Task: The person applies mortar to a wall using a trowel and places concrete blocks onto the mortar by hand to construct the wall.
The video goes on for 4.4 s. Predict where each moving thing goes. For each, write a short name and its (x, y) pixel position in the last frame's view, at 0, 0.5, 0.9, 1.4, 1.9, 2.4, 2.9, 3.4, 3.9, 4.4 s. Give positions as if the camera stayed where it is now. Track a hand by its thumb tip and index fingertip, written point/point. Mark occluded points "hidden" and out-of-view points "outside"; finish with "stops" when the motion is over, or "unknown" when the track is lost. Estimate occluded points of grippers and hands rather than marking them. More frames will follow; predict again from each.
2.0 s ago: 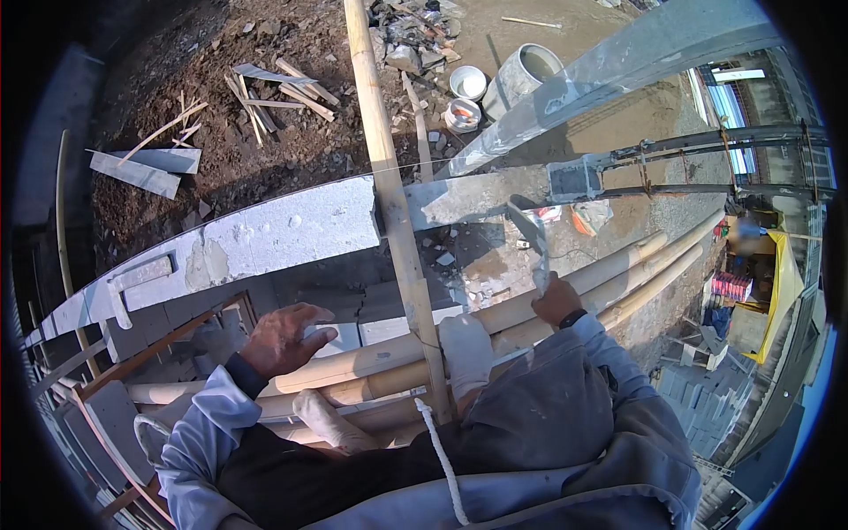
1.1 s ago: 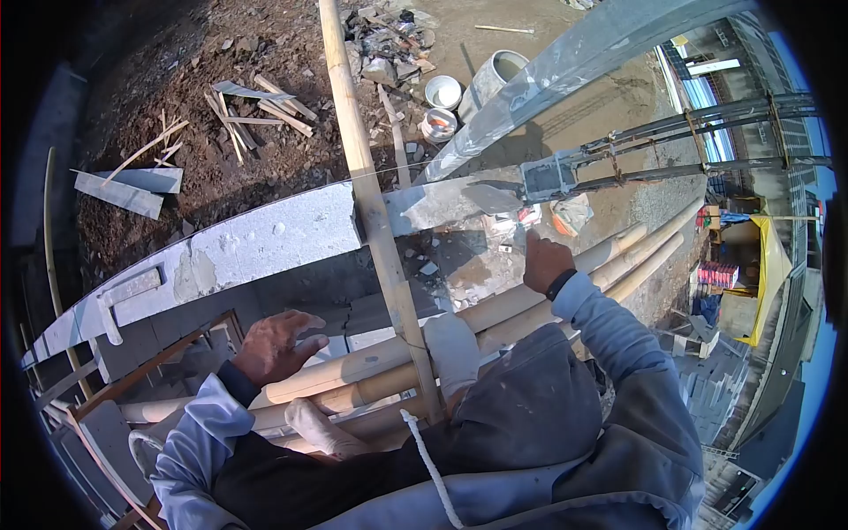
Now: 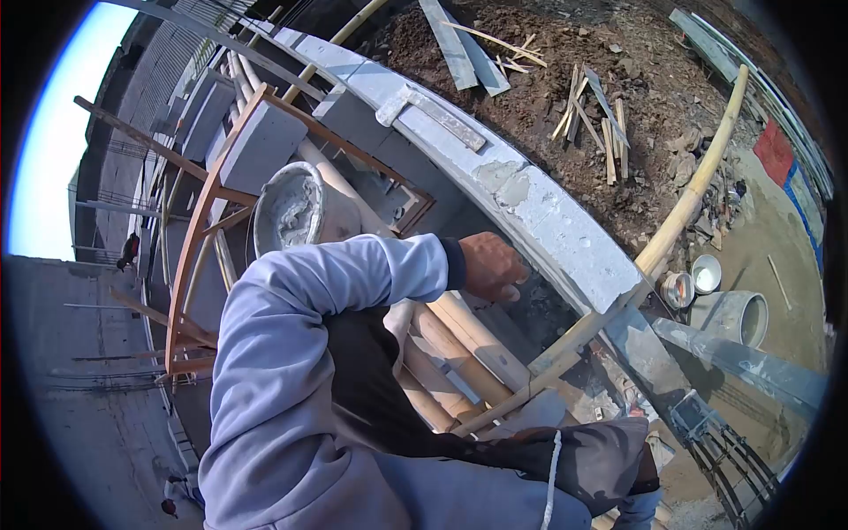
mortar trowel with wooden handle: (617, 361) (573, 280) (408, 160) (286, 176) (307, 190) stops
light grey concrete block: (262, 148) (262, 148) (262, 148) (262, 148) (262, 148) (264, 142) (261, 156) (246, 101) (491, 32) (705, 390)
left hand: (512, 299)/(512, 280) (488, 220)/(481, 206) (282, 129)/(283, 117) (223, 213)/(223, 212) (249, 155)/(229, 138) (254, 160)/(239, 135) (261, 166)/(243, 149) (245, 123)/(227, 85) (328, 113)/outside (636, 444)/(684, 366)
right hand: (624, 448)/(620, 436) (589, 369)/(602, 344) (421, 225)/(423, 188) (298, 165)/(294, 160) (294, 137)/(293, 118) (505, 261)/(515, 246) (549, 289)/(563, 268) (518, 211)/(530, 192) (549, 260)/(602, 153) (671, 478)/(718, 441)

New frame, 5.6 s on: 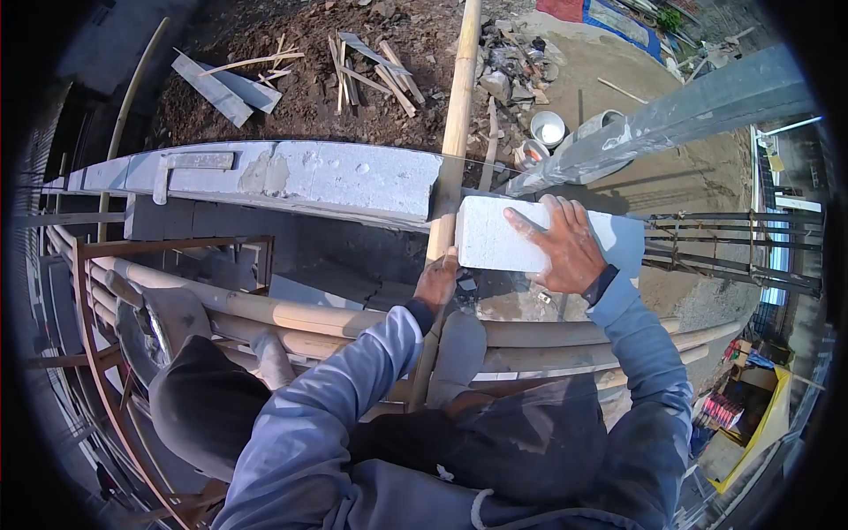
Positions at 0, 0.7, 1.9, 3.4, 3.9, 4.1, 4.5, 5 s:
light grey concrete block: (546, 241) (543, 240) (526, 221) (506, 238) (587, 239) (573, 190) (382, 145) (214, 394)
left hand: (454, 252)/(455, 257) (450, 240)/(460, 254) (430, 219)/(440, 229) (477, 310)/(472, 286) (495, 308)/(517, 252) (411, 296)/(471, 192) (189, 328)/(165, 149) (178, 439)/(109, 383)
right hand: (536, 269)/(508, 212) (532, 268)/(505, 212) (521, 254)/(504, 204) (544, 292)/(558, 199) (616, 349)/(677, 263) (636, 328)/(694, 236) (567, 328)/(543, 207) (278, 381)/(281, 357)

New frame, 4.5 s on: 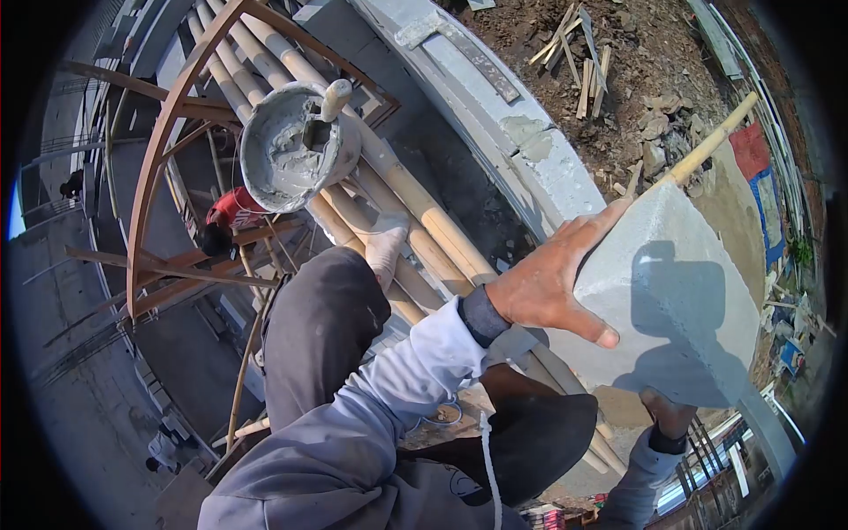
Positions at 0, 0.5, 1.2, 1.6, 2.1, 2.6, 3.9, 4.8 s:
mortar trowel with wooden handle: (323, 117) (323, 117) (323, 117) (313, 119) (308, 114) (396, 136) (455, 197) (428, 227)
light grey concrete block: (656, 298) (381, 264) (340, 261) (359, 266) stops
left hand: (606, 347)/(621, 203) (374, 311)/(313, 214) (378, 265)/(329, 213) (402, 265)/(355, 218) (403, 259)/(351, 217) (403, 257)/(350, 217) (408, 262)/(355, 222) (402, 276)/(346, 235)
right hand: (639, 401)/(660, 358) (438, 288)/(440, 267) (297, 92)/(286, 65) (331, 111)/(336, 106) (338, 127)/(341, 102) (438, 170)/(432, 144) (456, 273)/(470, 244) (455, 275)/(451, 258)

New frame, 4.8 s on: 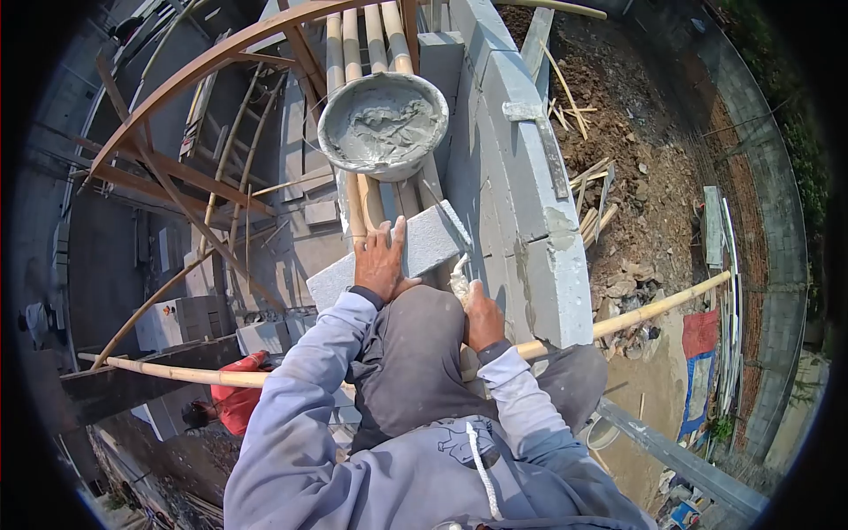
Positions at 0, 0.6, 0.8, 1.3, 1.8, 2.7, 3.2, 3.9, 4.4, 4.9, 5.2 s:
mortar trowel with wooden handle: (465, 253) (472, 247) (609, 187) (501, 205) (491, 224) (468, 236) (578, 271) (475, 256) (550, 272) (571, 203) (471, 253)
right hand: (469, 303)/(473, 287) (463, 308)/(482, 291) (510, 265)/(537, 253) (477, 269)/(499, 261) (475, 279)/(491, 272) (468, 305)/(482, 300) (481, 289)/(500, 277) (464, 316)/(471, 304) (480, 302)/(497, 289) (503, 260)/(519, 258) (460, 307)/(475, 299)

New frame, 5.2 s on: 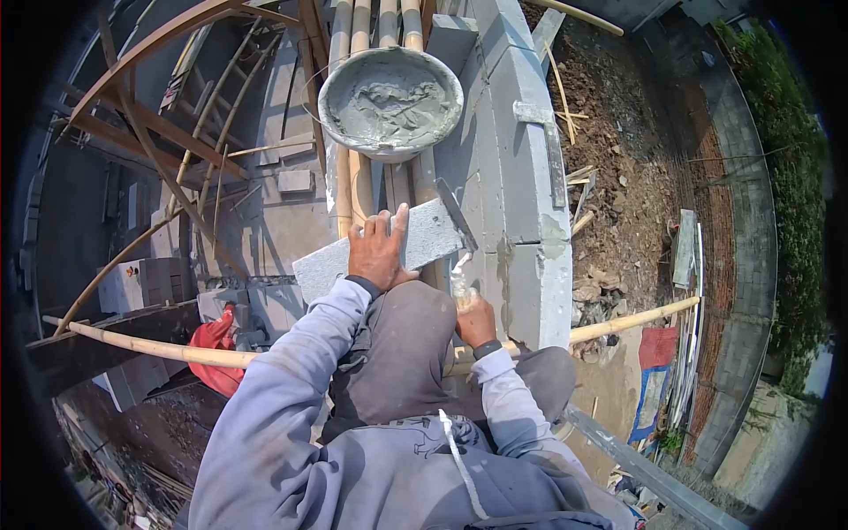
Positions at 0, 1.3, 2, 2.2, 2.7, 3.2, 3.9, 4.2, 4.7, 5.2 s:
mortar trowel with wooden handle: (466, 252) (468, 262) (495, 247) (639, 314) (496, 234) (464, 250) (494, 230) (546, 233) (562, 213) (582, 219)
right hand: (449, 306)/(463, 298) (446, 316)/(455, 307) (459, 299)/(473, 292) (518, 279)/(528, 286) (462, 291)/(480, 281) (454, 298)/(468, 293) (453, 295)/(466, 288) (499, 288)/(520, 283) (484, 277)/(508, 267) (499, 266)/(513, 267)

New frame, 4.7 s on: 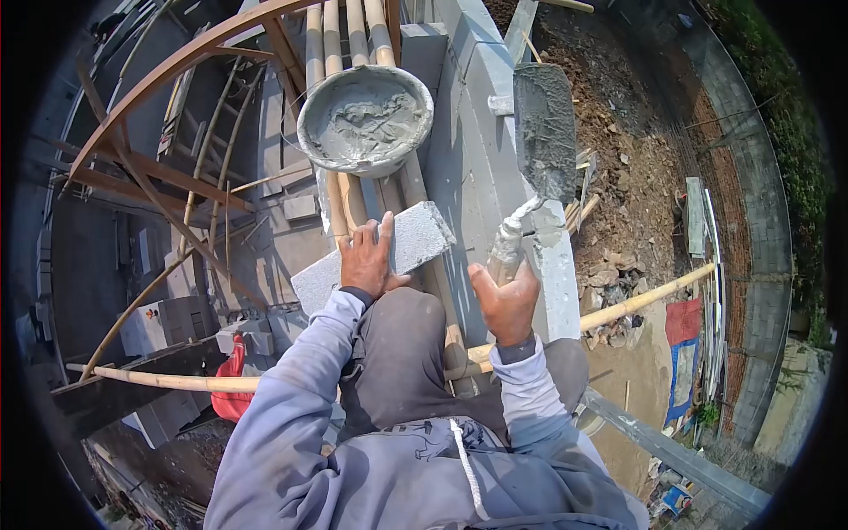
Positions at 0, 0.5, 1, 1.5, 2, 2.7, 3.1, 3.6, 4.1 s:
mortar trowel with wooden handle: (537, 199) (555, 201) (492, 229) (540, 232) (530, 216) (485, 209) (460, 246) (461, 246) (473, 239)
right hand: (467, 274)/(491, 262) (477, 261)/(492, 261) (456, 303)/(469, 298) (479, 273)/(507, 262) (484, 259)/(505, 257) (464, 270)/(487, 257) (456, 293)/(475, 280) (453, 294)/(468, 282) (464, 302)/(469, 299)

